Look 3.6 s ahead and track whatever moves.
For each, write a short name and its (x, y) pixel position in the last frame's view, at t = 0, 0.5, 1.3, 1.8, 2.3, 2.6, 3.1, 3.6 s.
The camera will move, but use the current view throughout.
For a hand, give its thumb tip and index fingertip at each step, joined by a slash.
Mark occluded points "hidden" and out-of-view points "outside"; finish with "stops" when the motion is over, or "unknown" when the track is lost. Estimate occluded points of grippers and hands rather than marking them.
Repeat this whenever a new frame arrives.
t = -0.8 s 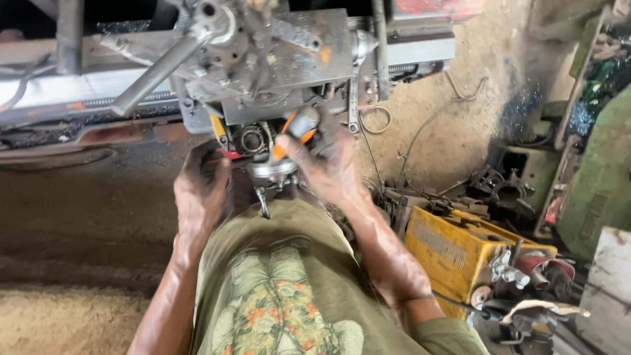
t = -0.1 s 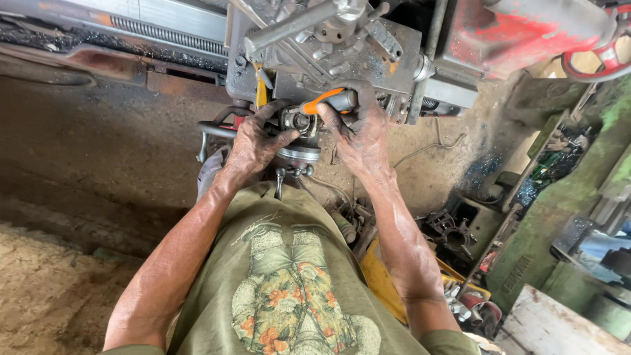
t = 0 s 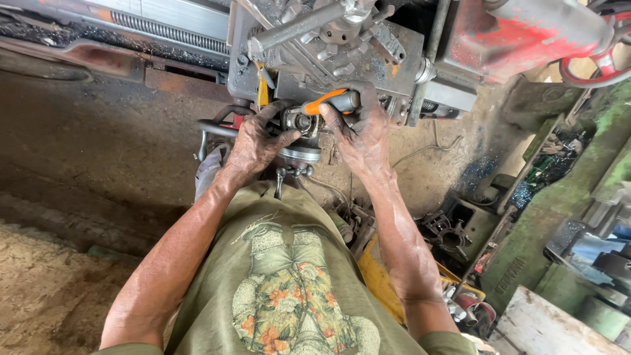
orange and grey screwdriver: (330, 103) (327, 106) (320, 113) (353, 111) hidden hidden hidden hidden
metal universal joint yoke: (300, 121) (299, 122) (299, 123) (305, 127) (313, 126) (313, 128) (316, 129) (329, 132)
left hand: (305, 129)/(293, 98) (307, 128)/(296, 99) (306, 128)/(296, 100) (290, 121)/(293, 113) (287, 115)/(288, 111) (293, 117)/(289, 110) (284, 121)/(293, 112) (287, 125)/(286, 112)
right hand: (324, 105)/(340, 92) (318, 103)/(339, 102) (323, 123)/(318, 101) (351, 115)/(355, 98) (306, 138)/(316, 113) (304, 143)/(317, 114) (305, 141)/(314, 117) (338, 132)/(340, 120)

